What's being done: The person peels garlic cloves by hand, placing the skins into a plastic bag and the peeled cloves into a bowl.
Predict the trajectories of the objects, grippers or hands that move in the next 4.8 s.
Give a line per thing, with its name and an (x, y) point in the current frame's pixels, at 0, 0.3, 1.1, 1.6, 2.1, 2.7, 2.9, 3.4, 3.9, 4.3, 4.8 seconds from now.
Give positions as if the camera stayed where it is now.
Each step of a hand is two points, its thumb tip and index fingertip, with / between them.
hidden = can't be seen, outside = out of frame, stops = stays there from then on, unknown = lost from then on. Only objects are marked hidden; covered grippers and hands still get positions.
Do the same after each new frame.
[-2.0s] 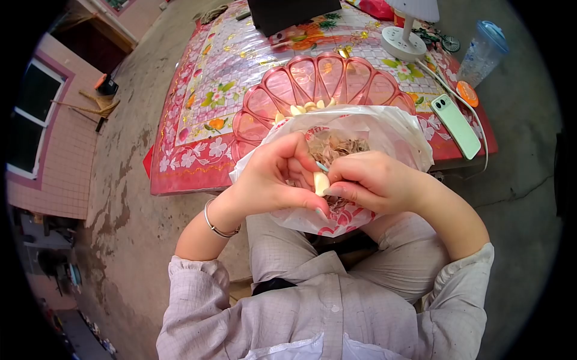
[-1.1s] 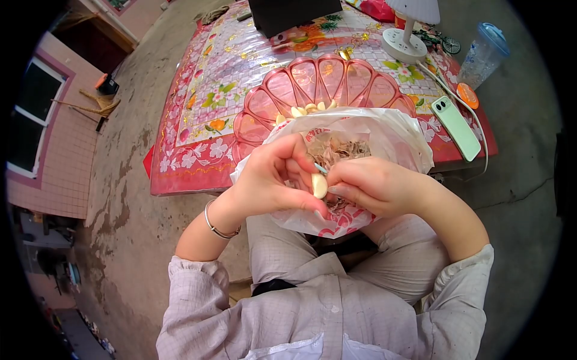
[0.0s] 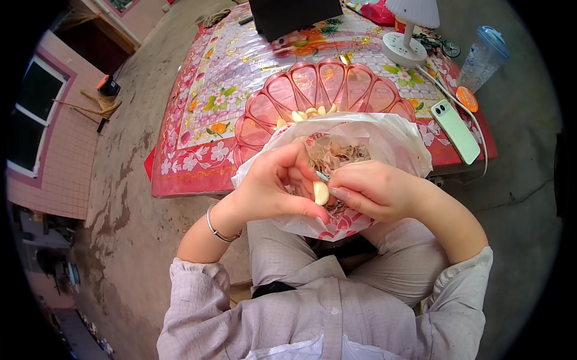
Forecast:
peeled garlic clove: (321, 193) (320, 185) (317, 173) (314, 173) (314, 175) (315, 179) (318, 180) (319, 183) stops
left hand: (322, 213)/(305, 180) (321, 202)/(307, 169) (316, 175)/(306, 163) (308, 176)/(304, 157) (320, 195)/(298, 160) (323, 200)/(300, 170) (323, 203)/(301, 169) (324, 205)/(302, 171) stops
right hand: (338, 201)/(335, 197) (336, 195)/(333, 191) (324, 183)/(325, 195) (334, 183)/(327, 190) (339, 184)/(322, 158) (337, 186)/(330, 170) (338, 183)/(329, 172) (337, 185)/(331, 174) (338, 186)/(329, 174) (338, 187)/(329, 175) (338, 192)/(328, 177)

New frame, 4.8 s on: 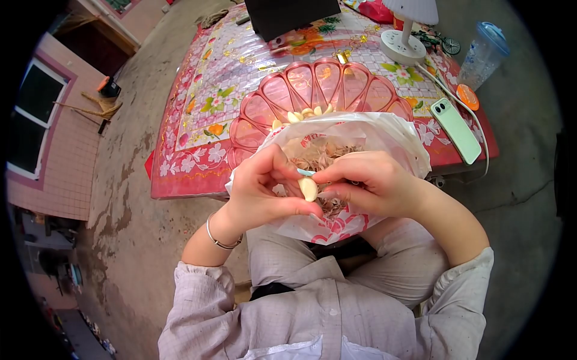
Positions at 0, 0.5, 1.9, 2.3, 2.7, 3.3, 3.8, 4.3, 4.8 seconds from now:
peeled garlic clove: (308, 189) (310, 186) (310, 178) (309, 175) (304, 167) (304, 164) (297, 159) (302, 154) (308, 159)
left hand: (314, 213)/(289, 177) (315, 209)/(294, 174) (310, 198)/(302, 162) (301, 182)/(311, 159) (285, 150)/(314, 161) (290, 142)/(305, 169) (287, 148)/(302, 169) (296, 148)/(305, 160) (308, 164)/(318, 165)
right hand: (330, 196)/(320, 180) (334, 186)/(322, 177) (333, 184)/(334, 177) (338, 179)/(338, 173) (339, 172)/(339, 167) (327, 171)/(330, 168) (343, 152)/(340, 143) (335, 168)/(343, 165) (331, 167)/(347, 169)

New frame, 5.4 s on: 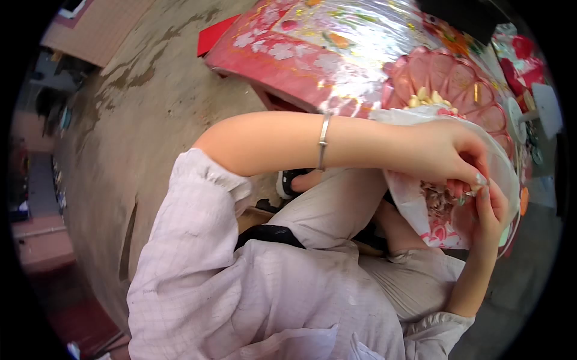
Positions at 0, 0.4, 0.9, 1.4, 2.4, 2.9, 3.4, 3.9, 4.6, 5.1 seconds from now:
peeled garlic clove: (483, 179) (483, 185) (485, 180) (486, 155) (485, 185) (487, 183) (483, 194) (494, 155) (516, 126) hidden
left hand: (480, 181)/(480, 181) (482, 171)/(481, 173) (486, 170)/(490, 161) (490, 136)/(492, 153) (484, 188)/(492, 174) (485, 183)/(491, 171) (482, 196)/(493, 184) (495, 141)/(499, 159) (520, 126)/(501, 126) (485, 181)/(503, 166)
right hand: (483, 183)/(471, 169) (503, 192)/(478, 187) (493, 187)/(481, 193) (499, 188)/(482, 192) (496, 190)/(474, 197) (492, 205)/(478, 206) (484, 202)/(470, 200) (484, 208)/(478, 198) (471, 189)/(471, 162) (480, 185)/(494, 151)

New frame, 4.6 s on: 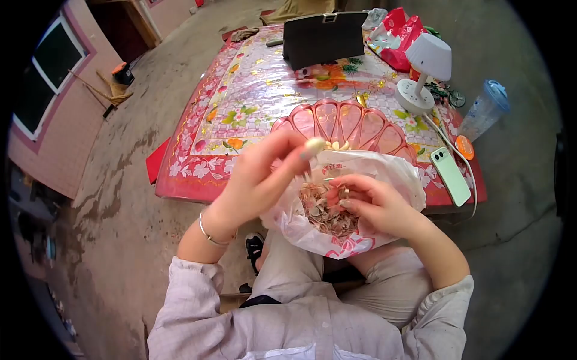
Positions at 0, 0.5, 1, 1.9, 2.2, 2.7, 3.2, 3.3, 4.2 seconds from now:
garlic clove with papery pinkish skin: (344, 193) (345, 187) (338, 178) (343, 195) (342, 200) (342, 204) (343, 208) (343, 208) hidden
left hand: (306, 148)/(307, 155) (337, 192)/(344, 171) (328, 179)/(337, 160) (338, 198)/(335, 185) (339, 198)/(329, 192) (346, 206)/(331, 201) (342, 213)/(329, 199) (340, 215)/(329, 200) (339, 221)/(329, 206)
right hand: (346, 200)/(331, 183) (353, 193)/(349, 160) (352, 192)/(351, 185) (353, 195)/(355, 204) (349, 202)/(343, 208) (349, 209)/(339, 212) (349, 214)/(344, 218) (350, 214)/(344, 218) (358, 221)/(339, 218)

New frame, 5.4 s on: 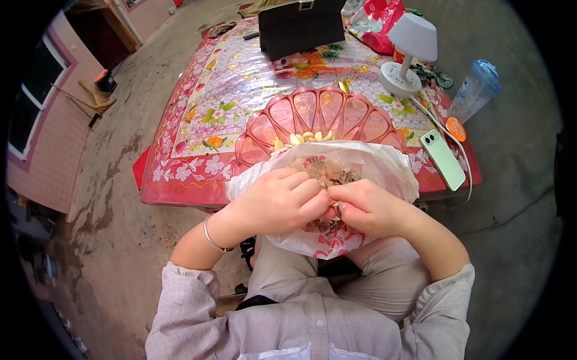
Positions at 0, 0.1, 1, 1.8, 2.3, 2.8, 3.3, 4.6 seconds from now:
garlic clove with papery pinkish skin: (333, 202) (334, 201) (334, 203) (325, 199) (323, 206) (317, 194) (325, 203) (323, 201)
left hand: (326, 207)/(313, 200) (321, 204)/(312, 199) (331, 209)/(316, 195) (321, 212)/(313, 193) (322, 219)/(315, 198) (319, 202)/(313, 190) (325, 197)/(318, 204) (322, 190)/(318, 201)
right hand: (336, 210)/(332, 207) (337, 208)/(334, 208) (343, 211)/(335, 209) (341, 210)/(341, 221) (341, 218)/(343, 226) (344, 204)/(333, 208) stops

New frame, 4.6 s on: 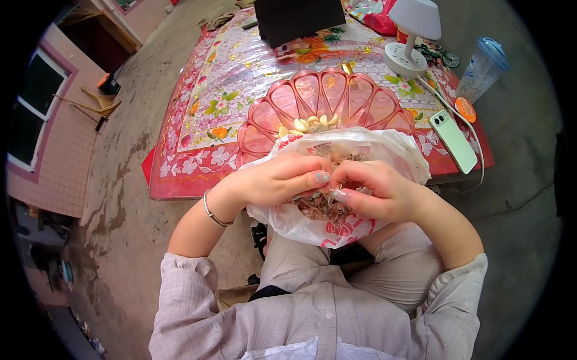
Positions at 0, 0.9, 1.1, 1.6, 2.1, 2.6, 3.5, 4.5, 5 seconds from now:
garlic clove with papery pinkish skin: (328, 186) (335, 160) (332, 170) (330, 164) (330, 163) (329, 153) (335, 163) (331, 169) (323, 155)
left hand: (326, 175)/(324, 187) (327, 162)/(326, 148) (325, 179)/(329, 158) (319, 158)/(331, 155) (322, 155)/(333, 155) (317, 141)/(327, 140) (323, 164)/(329, 146) (323, 178)/(333, 146) (316, 162)/(324, 141)
right hand: (342, 198)/(338, 190) (346, 170)/(344, 172) (345, 175)/(341, 177) (348, 177)/(349, 179) (340, 184)/(348, 181) (343, 180)/(354, 174) (342, 169)/(339, 166) (343, 171)/(338, 169) (344, 180)/(340, 178)

